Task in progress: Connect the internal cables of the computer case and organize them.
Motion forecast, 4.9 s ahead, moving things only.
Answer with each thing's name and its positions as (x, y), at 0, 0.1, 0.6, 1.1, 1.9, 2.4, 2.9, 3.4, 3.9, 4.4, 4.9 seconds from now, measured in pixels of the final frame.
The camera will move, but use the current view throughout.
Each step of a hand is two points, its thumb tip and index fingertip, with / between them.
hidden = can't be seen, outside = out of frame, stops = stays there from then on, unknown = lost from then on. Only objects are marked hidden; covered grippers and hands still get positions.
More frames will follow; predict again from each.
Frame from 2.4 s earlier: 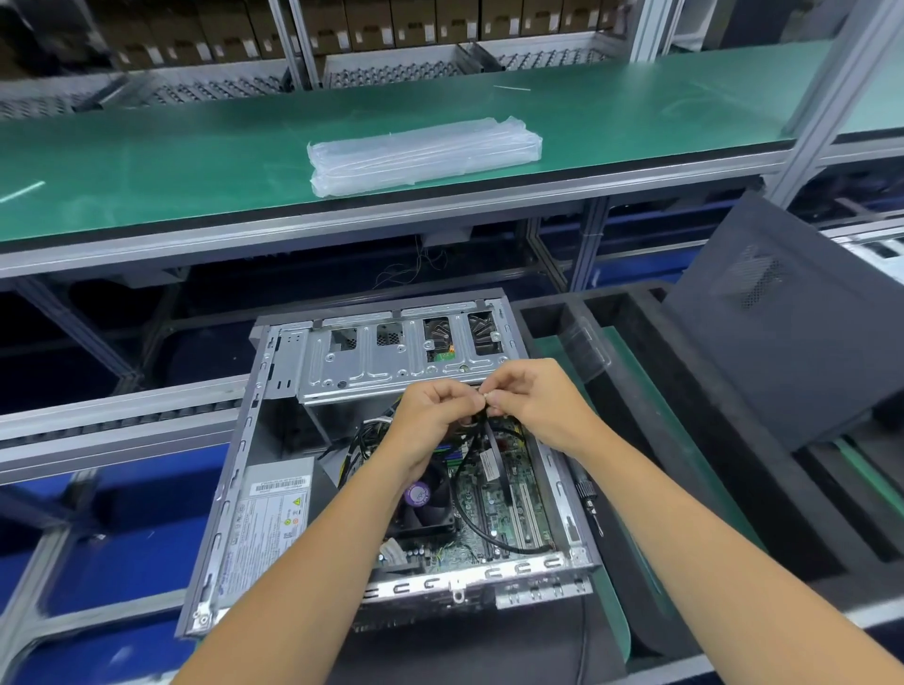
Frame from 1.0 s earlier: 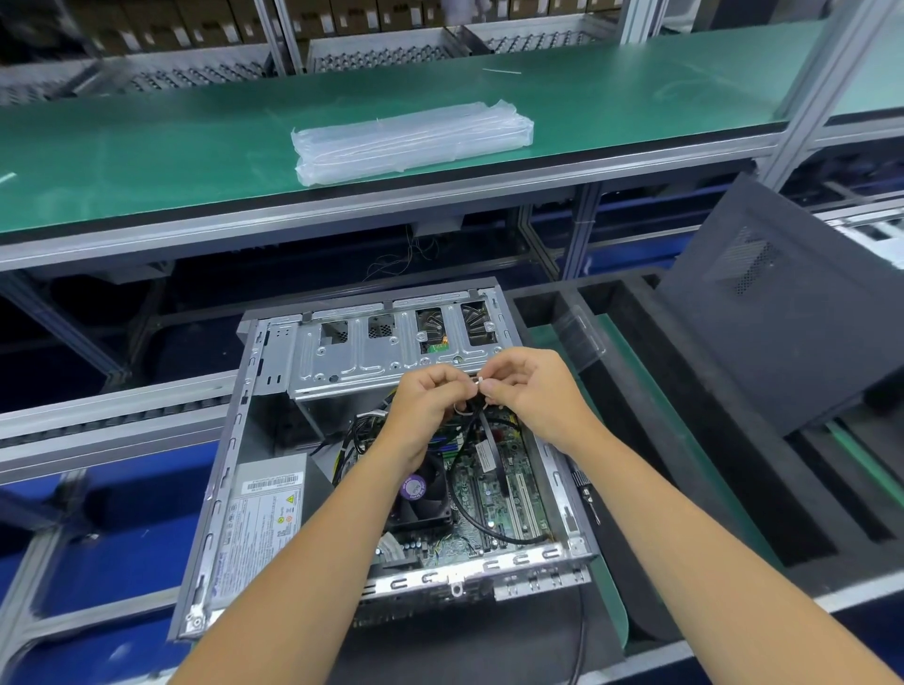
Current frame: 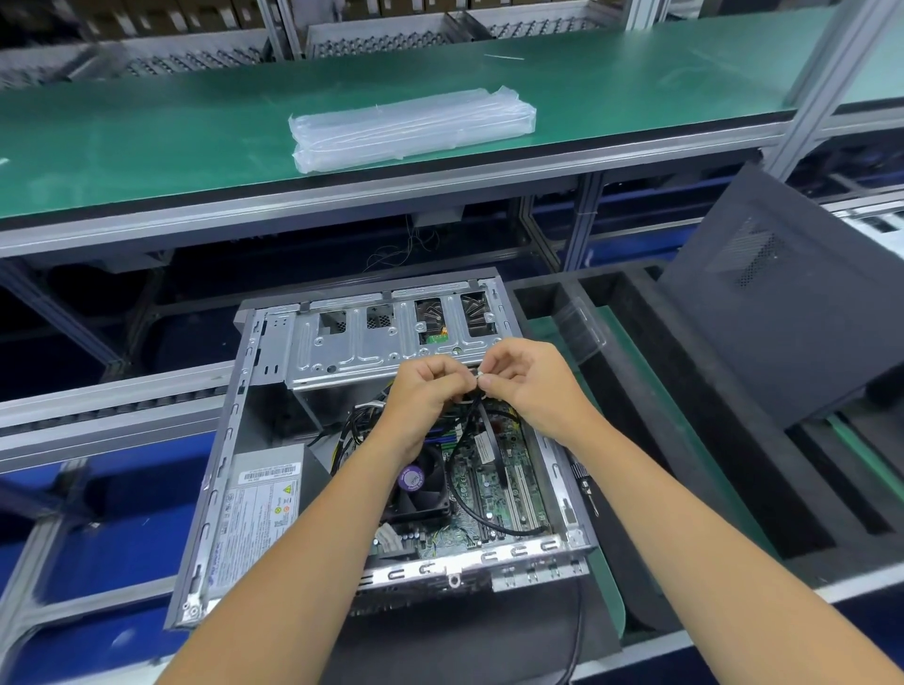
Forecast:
white cable tie: (476, 377) (477, 376) (474, 378) (474, 375) (472, 368) (462, 406) (451, 410) (448, 399) (473, 379) (479, 366) (483, 370)
left hand: (472, 382)/(475, 384) (473, 382)/(476, 385) (470, 379)/(473, 381) (468, 379)/(473, 381) (465, 372)/(469, 377) (439, 388)/(444, 403) (419, 400)/(422, 399) (407, 386)/(415, 392) (465, 366)/(462, 370) (464, 373)/(475, 359) (482, 372)/(482, 370)
right hand: (477, 379)/(482, 373) (477, 379)/(482, 374) (476, 379)/(475, 373) (480, 371)/(479, 370) (487, 367)/(479, 358) (487, 377)/(489, 385) (501, 415)/(497, 406) (487, 392)/(488, 389) (483, 375)/(482, 381) (487, 369)/(483, 357) (485, 372)/(485, 367)

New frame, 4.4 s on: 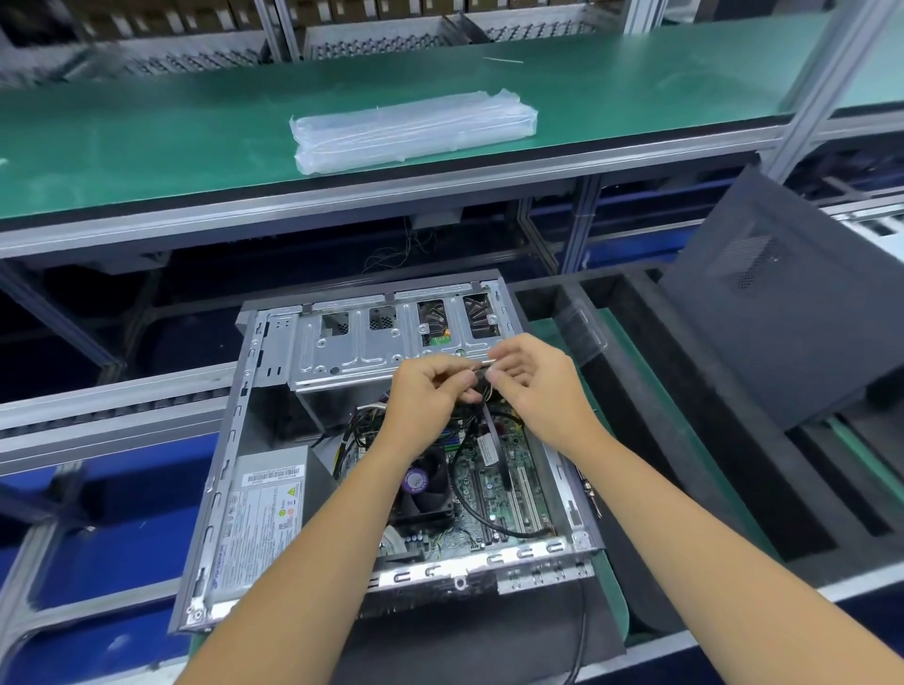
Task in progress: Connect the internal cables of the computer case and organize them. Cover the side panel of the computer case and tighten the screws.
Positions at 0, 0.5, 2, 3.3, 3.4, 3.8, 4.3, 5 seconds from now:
white cable tie: (483, 367) (487, 372) (499, 376) (481, 410) (481, 410) hidden hidden hidden
left hand: (469, 374)/(479, 360) (487, 373)/(487, 372) (483, 391)/(482, 396) (413, 348)/(421, 353) (405, 346)/(414, 352) (401, 257)/(404, 267) (340, 153)/(342, 144) (349, 142)/(356, 139)
right hand: (492, 370)/(488, 359) (489, 374)/(489, 369) (534, 351)/(523, 352) (502, 389)/(481, 383) (503, 391)/(476, 377) (478, 351)/(462, 351) (419, 163)/(406, 160) (413, 140)/(405, 138)

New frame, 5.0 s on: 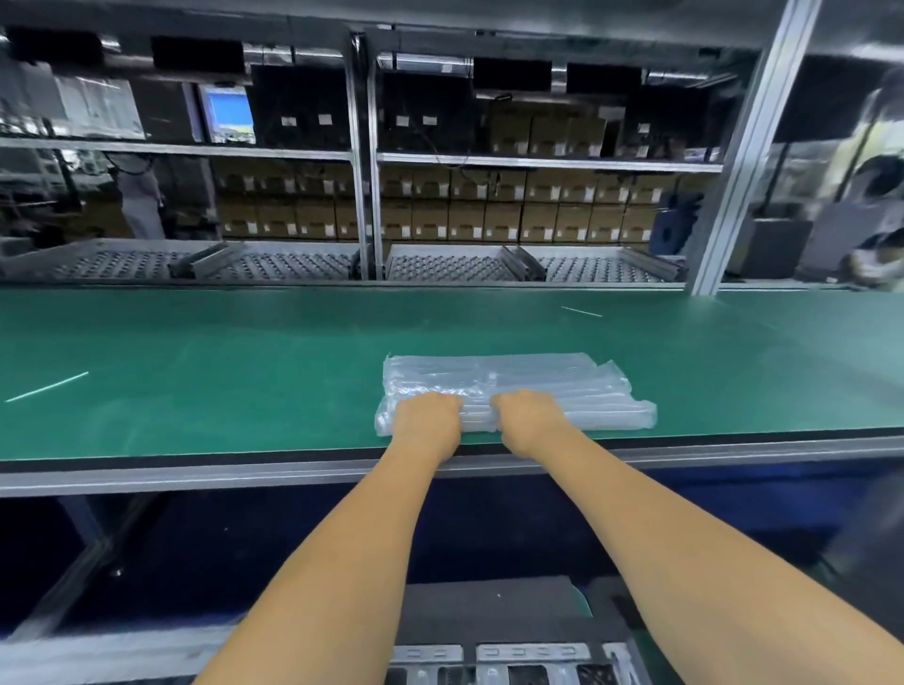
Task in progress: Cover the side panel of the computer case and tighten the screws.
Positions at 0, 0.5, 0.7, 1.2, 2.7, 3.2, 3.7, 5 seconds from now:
translucent plastic air cushion: (508, 391) (529, 475) (551, 575) outside outside outside outside outside
left hand: (443, 415)/(450, 409) (408, 496)/(424, 506) (388, 564)/(409, 576) outside outside outside outside outside
right hand: (513, 418)/(503, 411) (508, 519)/(497, 499) (491, 602)/(494, 588) outside outside outside outside outside

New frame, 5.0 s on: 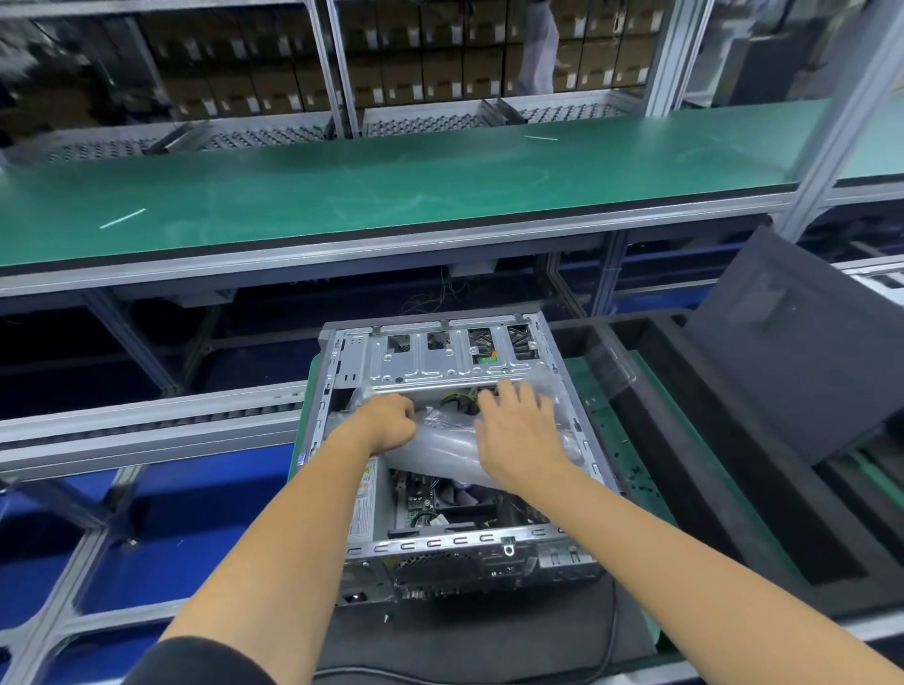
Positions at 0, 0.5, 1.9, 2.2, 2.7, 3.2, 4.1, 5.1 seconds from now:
translucent plastic air cushion: (455, 443) (458, 454) (506, 467) (506, 467) (506, 467) (506, 467) (506, 467) hidden
dark gray side panel: (802, 342) (802, 342) (802, 342) (802, 342) (811, 335) (804, 323) (503, 320) (449, 430)
left hand: (397, 426)/(413, 429) (398, 420)/(409, 435) (521, 364)/(526, 375) (637, 341)/(645, 349) (813, 350)/(827, 354) (792, 331)/(793, 337) (362, 326)/(356, 349) (313, 434)/(310, 456)
right hand: (480, 415)/(490, 401) (513, 448)/(512, 464) (543, 364)/(535, 366) (665, 332)/(660, 346) (870, 310)/(894, 292) (861, 257)/(860, 246) (654, 311)/(647, 323) (575, 429)/(591, 434)

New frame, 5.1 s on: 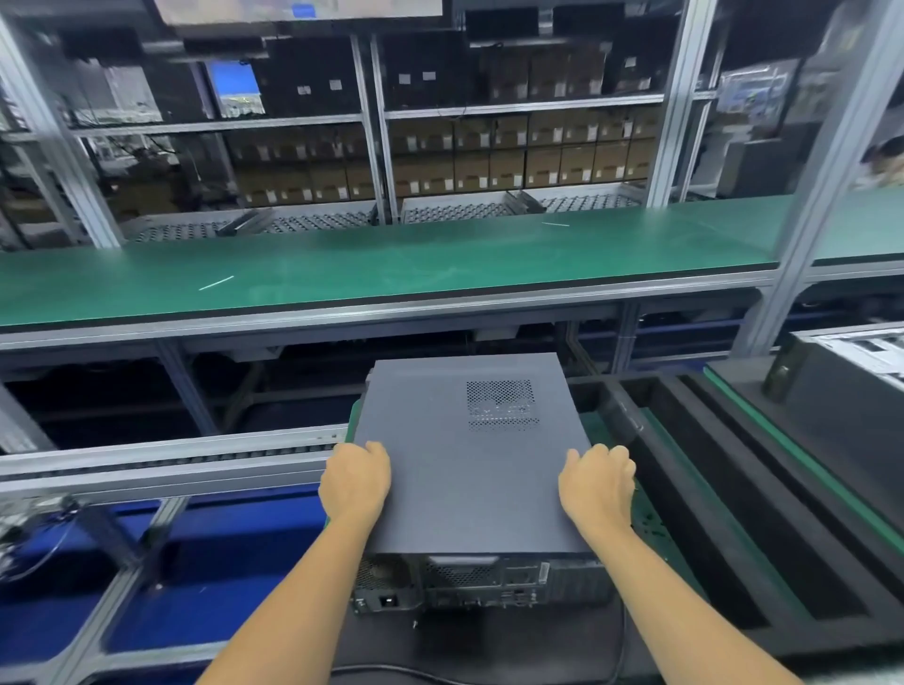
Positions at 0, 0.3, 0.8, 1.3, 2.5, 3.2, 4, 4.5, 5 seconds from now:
left hand: (367, 444)/(362, 463) (387, 451)/(362, 441) (398, 444)/(374, 423) (397, 450)/(361, 448) (375, 489)/(358, 520) (358, 489)/(354, 519) (393, 542)/(340, 495) (357, 544)/(339, 510) (412, 632)/(418, 627)
right hand: (578, 448)/(593, 456) (563, 445)/(584, 422) (551, 439)/(572, 411) (551, 443)/(574, 419) (558, 489)/(592, 471) (573, 491)/(594, 468) (545, 525)/(589, 468) (583, 540)/(594, 479) (609, 499)/(604, 486)

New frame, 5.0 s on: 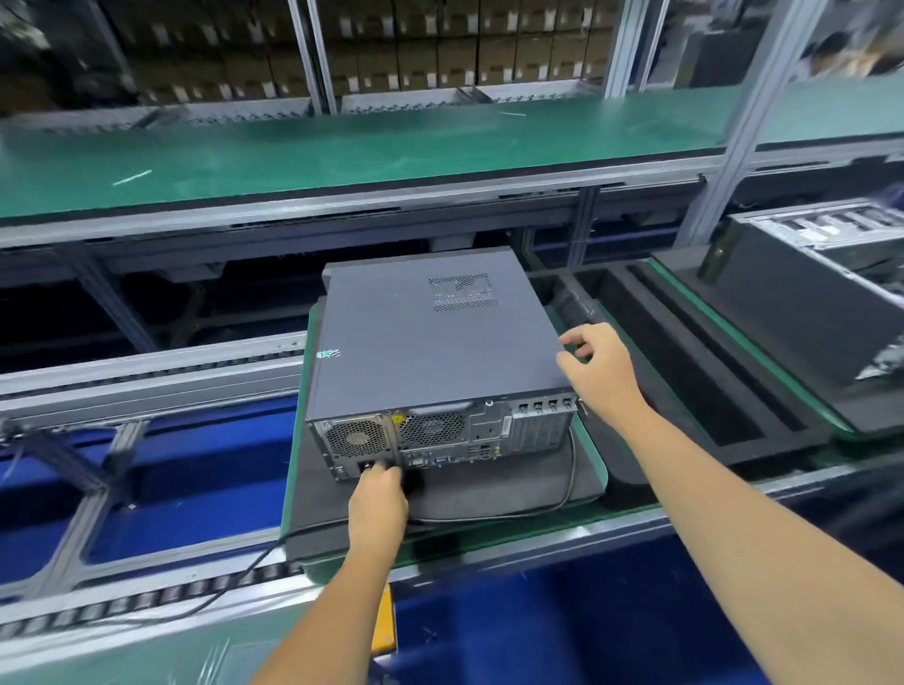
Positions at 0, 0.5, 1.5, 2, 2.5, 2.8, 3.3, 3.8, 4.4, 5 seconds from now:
black electric screwdriver: hidden hidden (558, 358) (575, 322) (601, 282) (607, 280) (599, 290) (562, 366) (611, 467) (613, 546)
left hand: (389, 485)/(395, 483) (403, 486)/(411, 476) (540, 278)/(536, 287) (554, 251)/(552, 262) (573, 270)/(586, 269) (587, 244)/(599, 254) (533, 258)/(543, 259) (507, 272)/(513, 283) (535, 339)/(545, 356) (522, 405)/(542, 423)
right hand: (563, 353)/(559, 342) (601, 339)/(594, 334) (542, 341)/(561, 327) (561, 314)/(571, 310) (608, 279)/(590, 263) (606, 225)/(601, 251) (568, 282)/(574, 277) (528, 349)/(526, 333) (573, 449)/(561, 422) (571, 527)/(559, 494)

